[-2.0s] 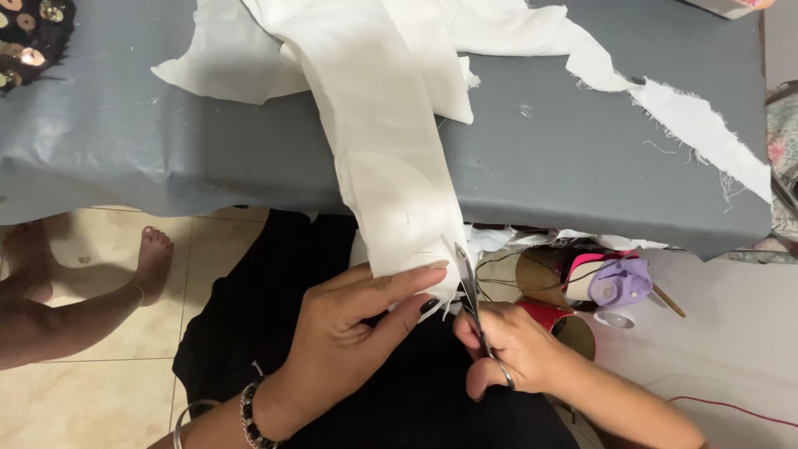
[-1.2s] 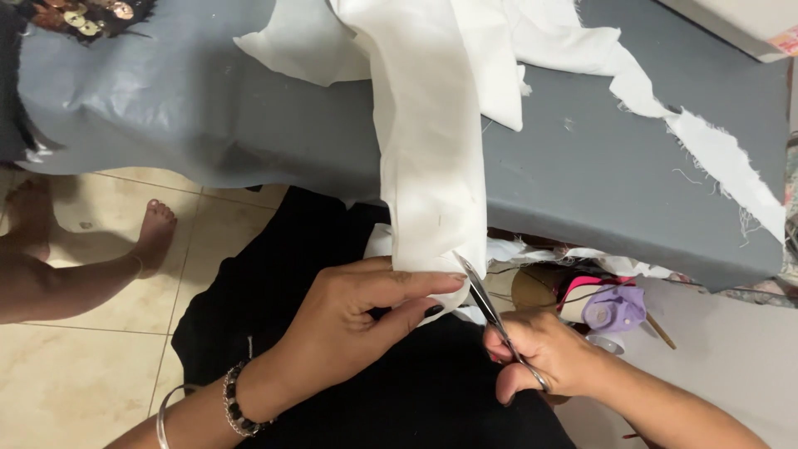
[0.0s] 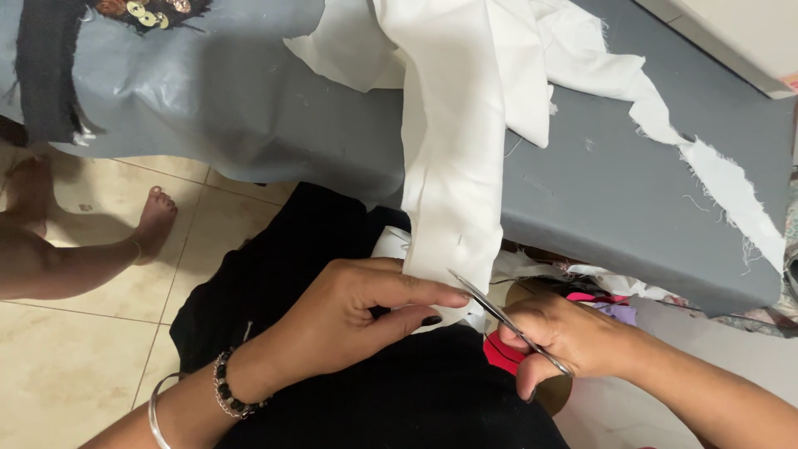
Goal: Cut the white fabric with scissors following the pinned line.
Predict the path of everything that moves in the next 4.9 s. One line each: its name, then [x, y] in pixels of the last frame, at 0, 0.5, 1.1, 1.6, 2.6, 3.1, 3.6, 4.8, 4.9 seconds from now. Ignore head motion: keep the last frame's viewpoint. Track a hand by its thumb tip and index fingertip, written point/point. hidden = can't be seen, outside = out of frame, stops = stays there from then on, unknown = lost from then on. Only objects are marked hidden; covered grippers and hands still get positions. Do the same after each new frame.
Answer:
metal scissors: [501, 317] [509, 319] [509, 318] [510, 320] [611, 231] [485, 197] [573, 347] [500, 317] [500, 318]
yellow-headed pin: hidden hidden hidden hidden hidden hidden [435, 254] [451, 268] [452, 271]
left hand: [433, 312]/[462, 298] [432, 316]/[460, 303] [432, 319]/[457, 302] [432, 320]/[457, 302] [431, 323]/[460, 304] [429, 314]/[458, 291] [423, 328]/[446, 311] [429, 339]/[456, 316] [431, 344]/[456, 320]
right hand: [513, 392]/[531, 346] [523, 391]/[535, 340] [538, 395]/[548, 358] [539, 399]/[558, 361] [534, 301]/[525, 264] [463, 255]/[479, 248] outside/[601, 380] [535, 402]/[531, 336] [533, 404]/[532, 335]

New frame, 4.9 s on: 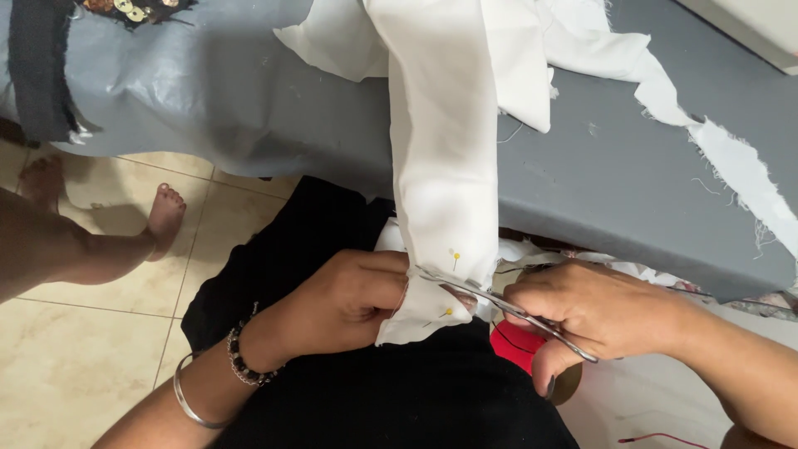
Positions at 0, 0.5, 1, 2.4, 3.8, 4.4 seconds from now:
metal scissors: [505, 306] [504, 304] [617, 228] [564, 340] [540, 331] [489, 306]
yellow-headed pin: [455, 259] [452, 260] [453, 258] [612, 157] stops
left hand: [435, 332]/[459, 309] [422, 321]/[429, 322] [396, 307]/[389, 322] [395, 308]/[382, 327] [403, 310]/[424, 320] [381, 308]/[374, 329]
right hand: [539, 391]/[538, 323] [536, 386]/[553, 321] [582, 312]/[561, 273] [649, 438]/[629, 369] [595, 434]/[593, 361] [534, 397]/[537, 320]

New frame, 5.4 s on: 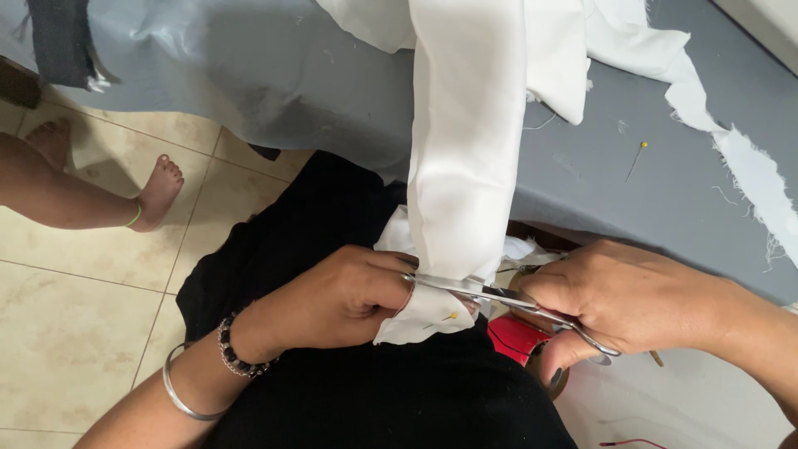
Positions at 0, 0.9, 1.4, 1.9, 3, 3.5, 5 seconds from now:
metal scissors: [499, 296] [581, 264] [593, 250] [606, 248] [623, 209] [601, 241] [546, 296]
long folded white fabric piece: [466, 135] [447, 129] [453, 104] [457, 89] [500, 90] [499, 92] [484, 135]
left hand: [400, 299]/[411, 320] [441, 334]/[444, 311] [450, 296]/[456, 263] [425, 274]/[405, 234] [500, 255]/[487, 195] [500, 254]/[484, 198] [482, 280]/[512, 262]
right hand: [546, 380]/[544, 312] [479, 273]/[513, 265] [487, 281]/[512, 268] [512, 268]/[533, 260] [565, 256]/[577, 253] [551, 290]/[587, 254] [588, 382]/[594, 323]

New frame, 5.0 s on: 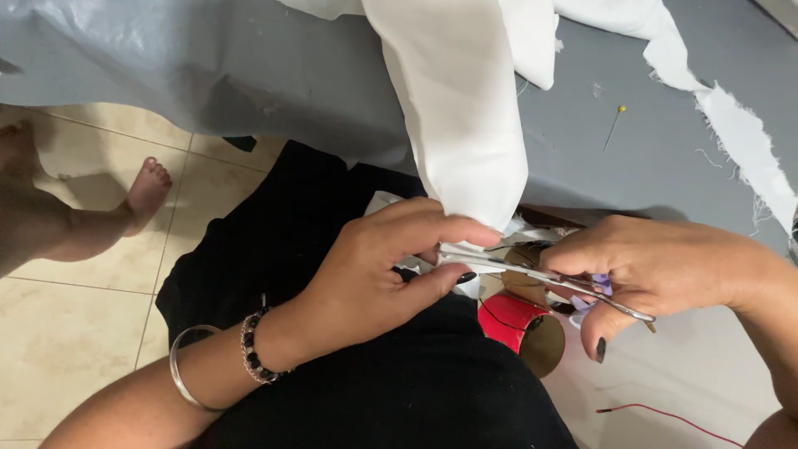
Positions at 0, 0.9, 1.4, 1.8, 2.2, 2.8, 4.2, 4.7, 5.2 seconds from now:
metal scissors: [536, 274] [524, 274] [522, 273] [518, 273] [571, 310] [599, 260] [539, 330] [504, 304] [507, 292]
long folded white fabric piece: [458, 106] [459, 105] [459, 107] [460, 108] [453, 95] [435, 78] [483, 86] [489, 93] [491, 92]
left hand: [465, 264]/[495, 243] [458, 271]/[493, 238] [458, 272]/[490, 242] [459, 272]/[490, 243] [458, 275]/[479, 238] [475, 266]/[431, 223] [530, 239]/[521, 227] [541, 254]/[536, 233] [543, 251]/[531, 239]
right hand: [581, 360]/[587, 300] [558, 356]/[573, 294] [556, 343]/[570, 289] [554, 337]/[574, 291] [586, 369]/[559, 310] [511, 264]/[534, 264] [550, 422]/[513, 377] [472, 372]/[479, 331] [473, 377]/[476, 335]

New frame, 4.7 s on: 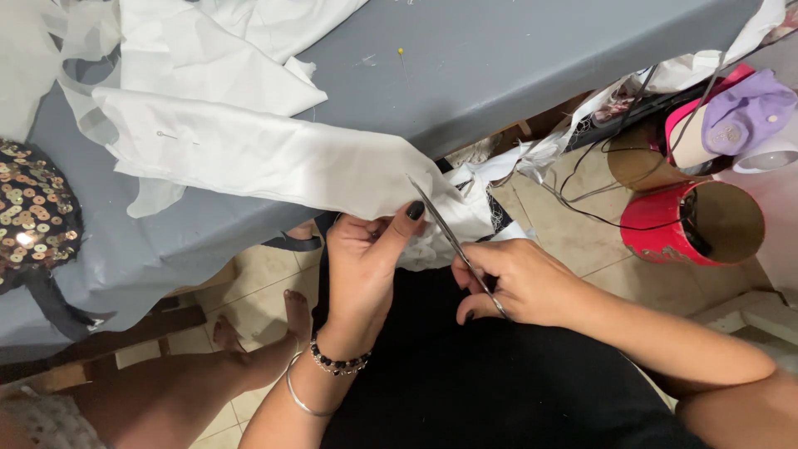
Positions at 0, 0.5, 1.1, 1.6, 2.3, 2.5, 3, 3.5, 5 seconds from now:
metal scissors: [459, 252] [446, 244] [448, 240] [447, 236] [453, 242] [455, 245] [453, 244] [443, 231] [453, 232]
long folded white fabric piece: [272, 156] [271, 155] [275, 156] [271, 154] [268, 154] [267, 156] [259, 156] [254, 161] [267, 177]
left hand: [420, 206]/[414, 191] [416, 204]/[413, 199] [422, 206]/[422, 205] [417, 210]/[423, 204] [420, 209]/[423, 211] [415, 213]/[419, 212] [405, 214]/[397, 193] [398, 211]/[399, 199] [372, 231]/[389, 232]
right hand: [454, 323]/[461, 285] [444, 328]/[453, 290] [438, 314]/[450, 290] [437, 313]/[453, 296] [447, 317]/[463, 298] [446, 316]/[466, 297] [451, 319]/[468, 297] [445, 317]/[452, 276] [454, 302]/[479, 278]

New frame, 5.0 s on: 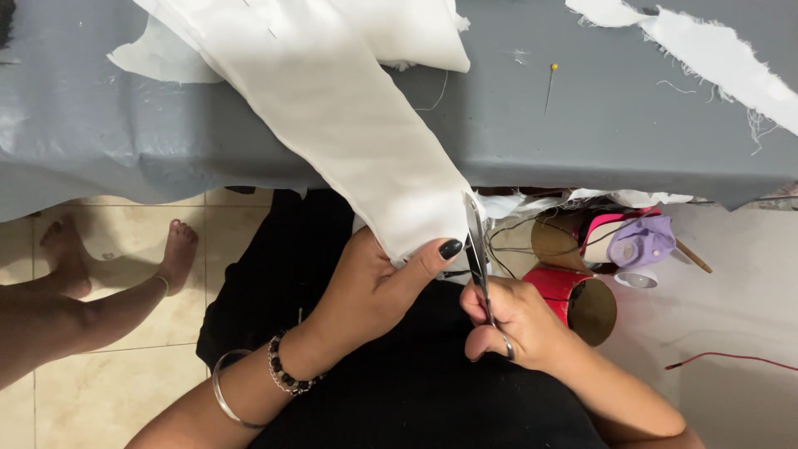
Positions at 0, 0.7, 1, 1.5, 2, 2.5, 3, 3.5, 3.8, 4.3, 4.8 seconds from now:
metal scissors: [479, 264] [481, 268] [483, 269] [471, 259] [465, 258] [467, 257] [469, 257] [470, 255] [472, 255] [476, 251] [455, 254]
long folded white fabric piece: [339, 118] [338, 121] [340, 128] [336, 131] [333, 133] [333, 134] [329, 137] [335, 136] [330, 139] [318, 138] [311, 141]
left hand: [447, 245]/[453, 250] [422, 254]/[434, 248] [412, 262]/[425, 236] [412, 254]/[420, 250] [401, 256]/[379, 284] [401, 258]/[396, 271] [393, 263]/[388, 280] [391, 272]/[388, 282] [381, 279]/[386, 278] [352, 272]/[363, 271] [355, 278]/[351, 306]
right hand: [457, 338]/[484, 321] [479, 344]/[506, 315] [488, 350]/[511, 316] [491, 348]/[496, 302] [495, 340]/[497, 293] [512, 337]/[502, 289] [497, 336]/[501, 287] [511, 328]/[517, 283] [520, 328]/[523, 280] [527, 331]/[531, 277] [509, 329]/[500, 267]

